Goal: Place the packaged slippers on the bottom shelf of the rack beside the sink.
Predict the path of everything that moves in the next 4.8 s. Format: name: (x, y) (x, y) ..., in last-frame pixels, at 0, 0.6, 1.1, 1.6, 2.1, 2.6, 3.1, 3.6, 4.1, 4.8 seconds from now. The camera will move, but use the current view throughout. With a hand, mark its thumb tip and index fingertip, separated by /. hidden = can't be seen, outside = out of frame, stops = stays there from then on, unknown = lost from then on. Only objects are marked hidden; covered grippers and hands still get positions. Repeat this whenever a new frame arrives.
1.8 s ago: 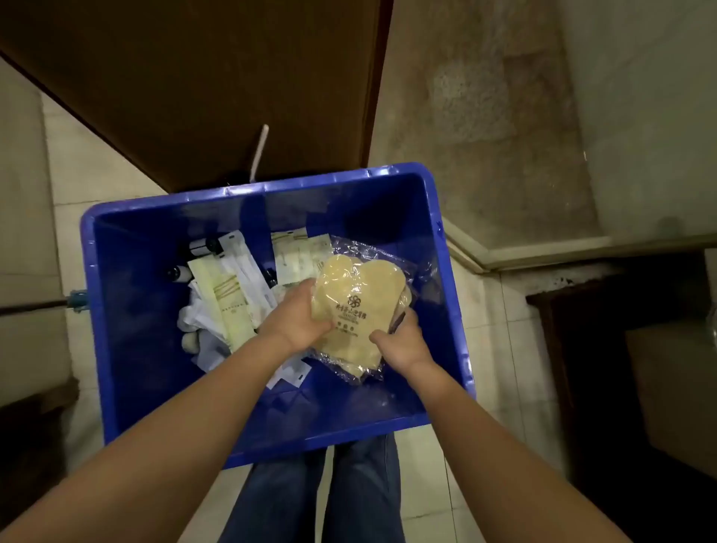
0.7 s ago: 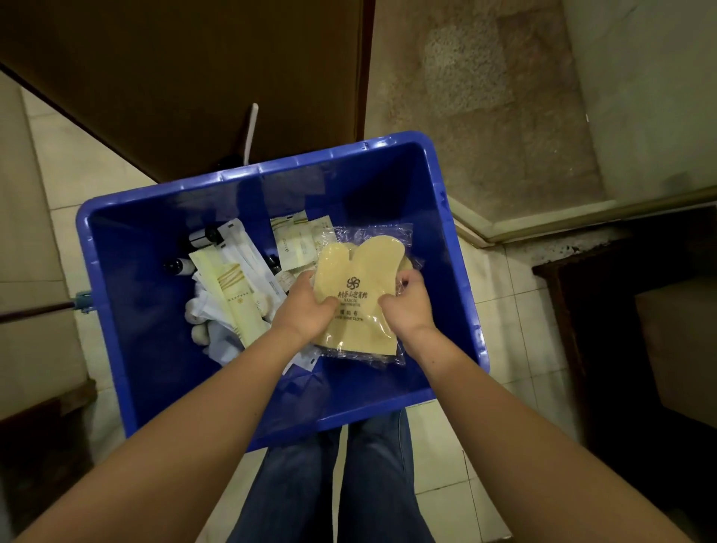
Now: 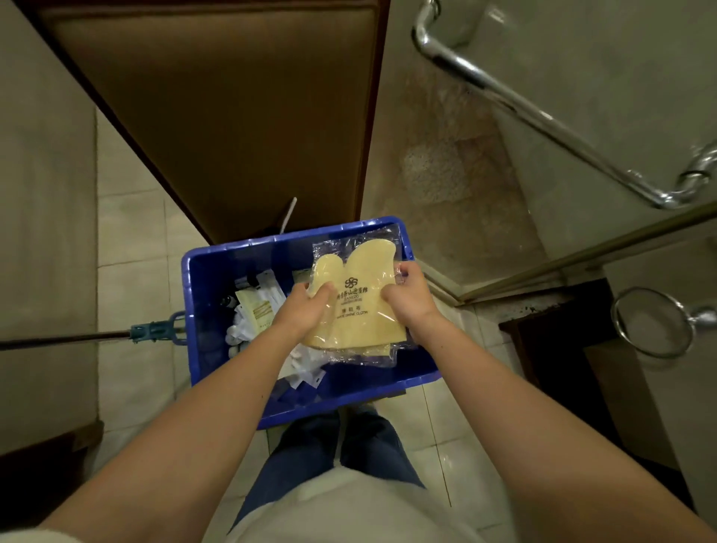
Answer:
yellow slippers in clear plastic wrap: (356, 298) (423, 260) (516, 294) (649, 395) outside outside outside outside outside outside
left hand: (331, 278)/(312, 285) (393, 278)/(398, 222) (478, 293)/(509, 256) (606, 389)/(654, 329) outside outside outside outside outside outside
right hand: (389, 292)/(389, 271) (460, 293)/(482, 221) (545, 342)/(589, 274) (650, 463)/outside outside outside outside outside outside outside

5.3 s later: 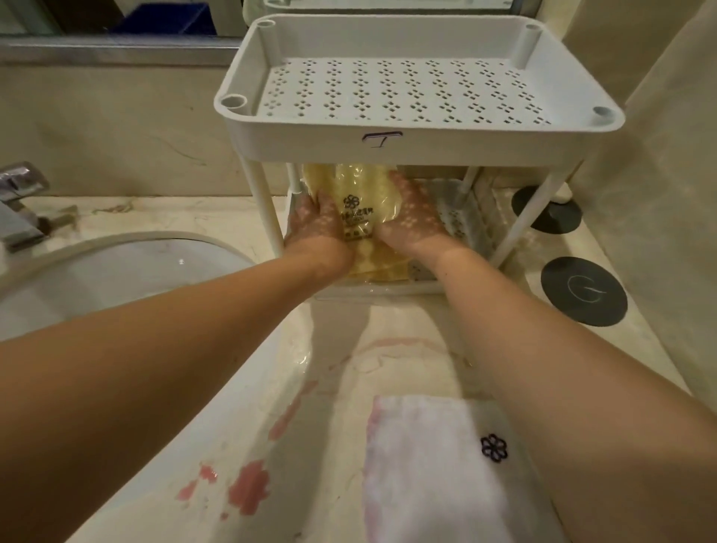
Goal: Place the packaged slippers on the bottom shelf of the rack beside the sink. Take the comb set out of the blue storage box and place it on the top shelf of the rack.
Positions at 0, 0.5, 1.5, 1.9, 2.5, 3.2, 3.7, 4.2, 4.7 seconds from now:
yellow slippers in clear plastic wrap: (358, 218) (352, 225) (345, 232) (343, 227) (339, 238) (339, 238) (339, 238) hidden hidden
left hand: (345, 246)/(321, 187) (333, 249)/(325, 200) (343, 269)/(330, 238) (349, 265)/(345, 232) (215, 385)/(224, 317) outside outside unknown
right hand: (374, 226)/(392, 166) (359, 250)/(371, 207) (382, 254)/(378, 229) (382, 270)/(385, 229) (286, 380)/(298, 303) outside outside unknown

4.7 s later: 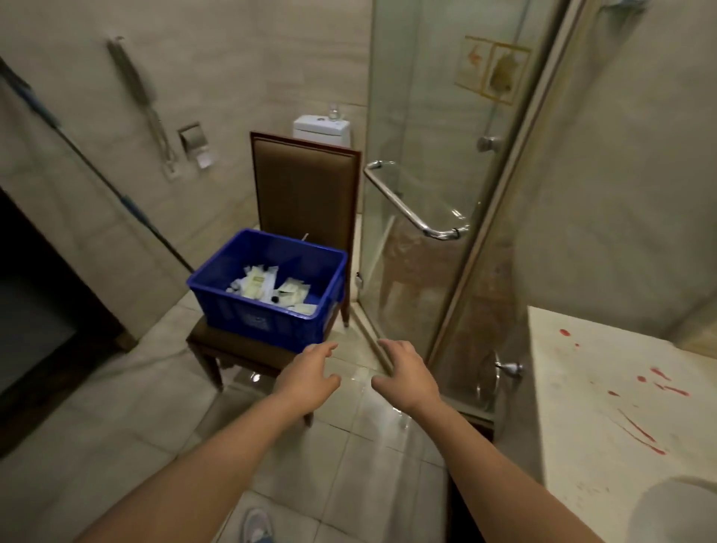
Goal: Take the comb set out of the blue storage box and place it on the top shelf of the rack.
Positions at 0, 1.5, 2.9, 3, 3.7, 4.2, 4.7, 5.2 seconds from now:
cream comb set packets with gold stripes: (291, 292) (291, 292) (291, 292) (291, 292) (291, 290) (281, 267) (273, 241) (274, 217)
left hand: (341, 372)/(337, 334) (222, 271)/(223, 256) (288, 282)/(295, 271) (287, 287)/(297, 274) (285, 277)/(296, 275) (271, 256)/(272, 254) (261, 241)/(266, 236) (267, 214)/(271, 210)
right hand: (375, 375)/(379, 335) (248, 270)/(255, 251) (295, 291)/(306, 285) (297, 293)/(306, 287) (299, 293)/(299, 289) (298, 269)/(298, 264) (290, 241)/(292, 237) (285, 216)/(292, 212)

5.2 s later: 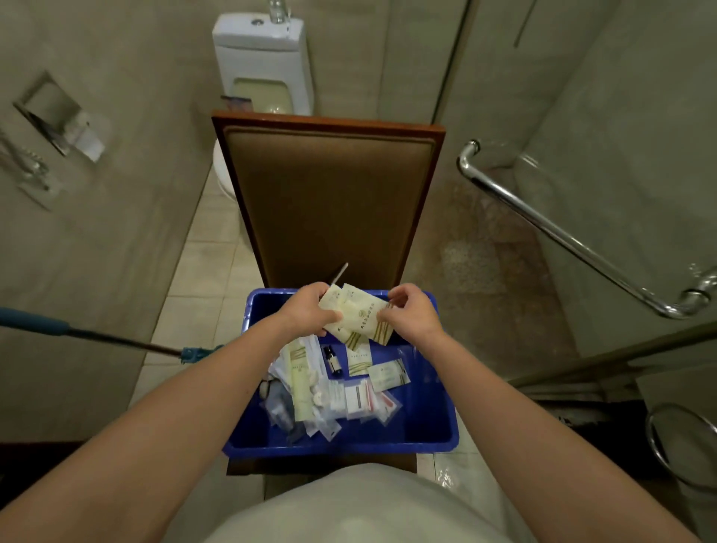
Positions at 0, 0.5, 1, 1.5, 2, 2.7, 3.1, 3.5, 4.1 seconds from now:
cream comb set packets with gold stripes: (356, 315) (381, 312) (484, 356) (716, 536) outside outside outside outside hidden
left hand: (341, 313)/(340, 297) (373, 300)/(368, 274) (464, 356)/(471, 328) (658, 514)/(666, 481) outside outside outside outside unknown
right hand: (378, 311)/(385, 296) (387, 324)/(392, 310) (483, 366)/(497, 358) outside outside unknown

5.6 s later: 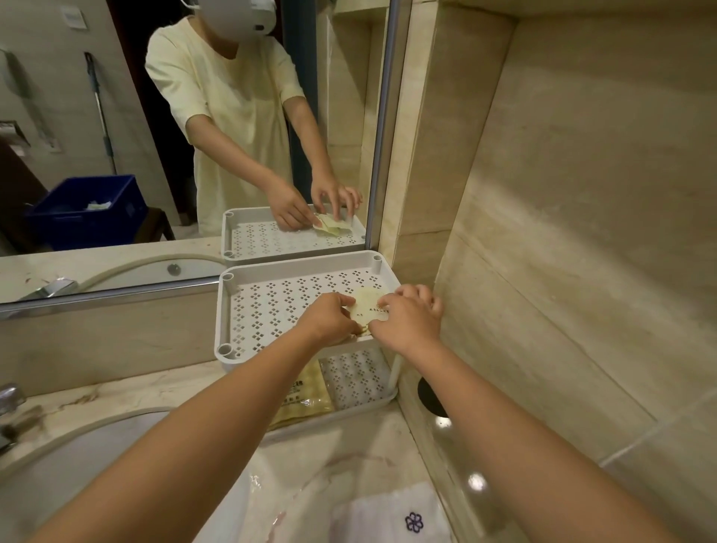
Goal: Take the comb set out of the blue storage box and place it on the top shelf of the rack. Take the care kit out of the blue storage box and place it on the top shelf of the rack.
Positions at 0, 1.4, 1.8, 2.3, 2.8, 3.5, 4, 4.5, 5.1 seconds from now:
left hand: (360, 329)/(351, 302) (106, 422)/(101, 380) outside unknown
right hand: (374, 318)/(378, 298) (161, 386)/(145, 352) outside unknown

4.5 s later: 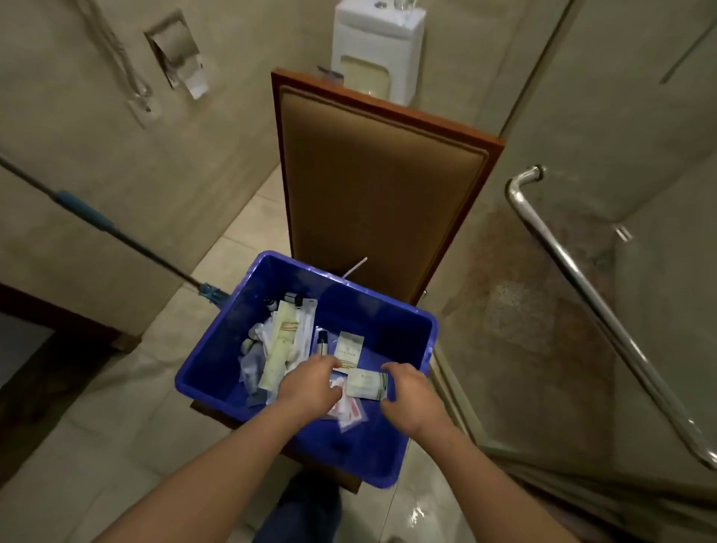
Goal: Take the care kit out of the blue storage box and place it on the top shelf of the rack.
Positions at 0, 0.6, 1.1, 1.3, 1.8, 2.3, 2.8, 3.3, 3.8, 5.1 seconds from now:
cream care kit packets with gold stripes: (357, 368) (357, 368) (355, 366) (355, 365) (349, 350) (364, 338) (448, 367) outside outside hidden
left hand: (341, 383)/(340, 357) (343, 357)/(343, 337) (349, 362)/(342, 331) (347, 361)/(348, 323) (336, 351)/(335, 313) (351, 338)/(360, 317) (426, 361)/(450, 332) outside/(599, 496) outside unknown
right hand: (386, 396)/(381, 371) (367, 380)/(370, 360) (369, 385)/(370, 365) (372, 382)/(370, 368) (359, 363)/(369, 359) (382, 314)/(378, 331) (464, 397)/(468, 374) outside outside unknown

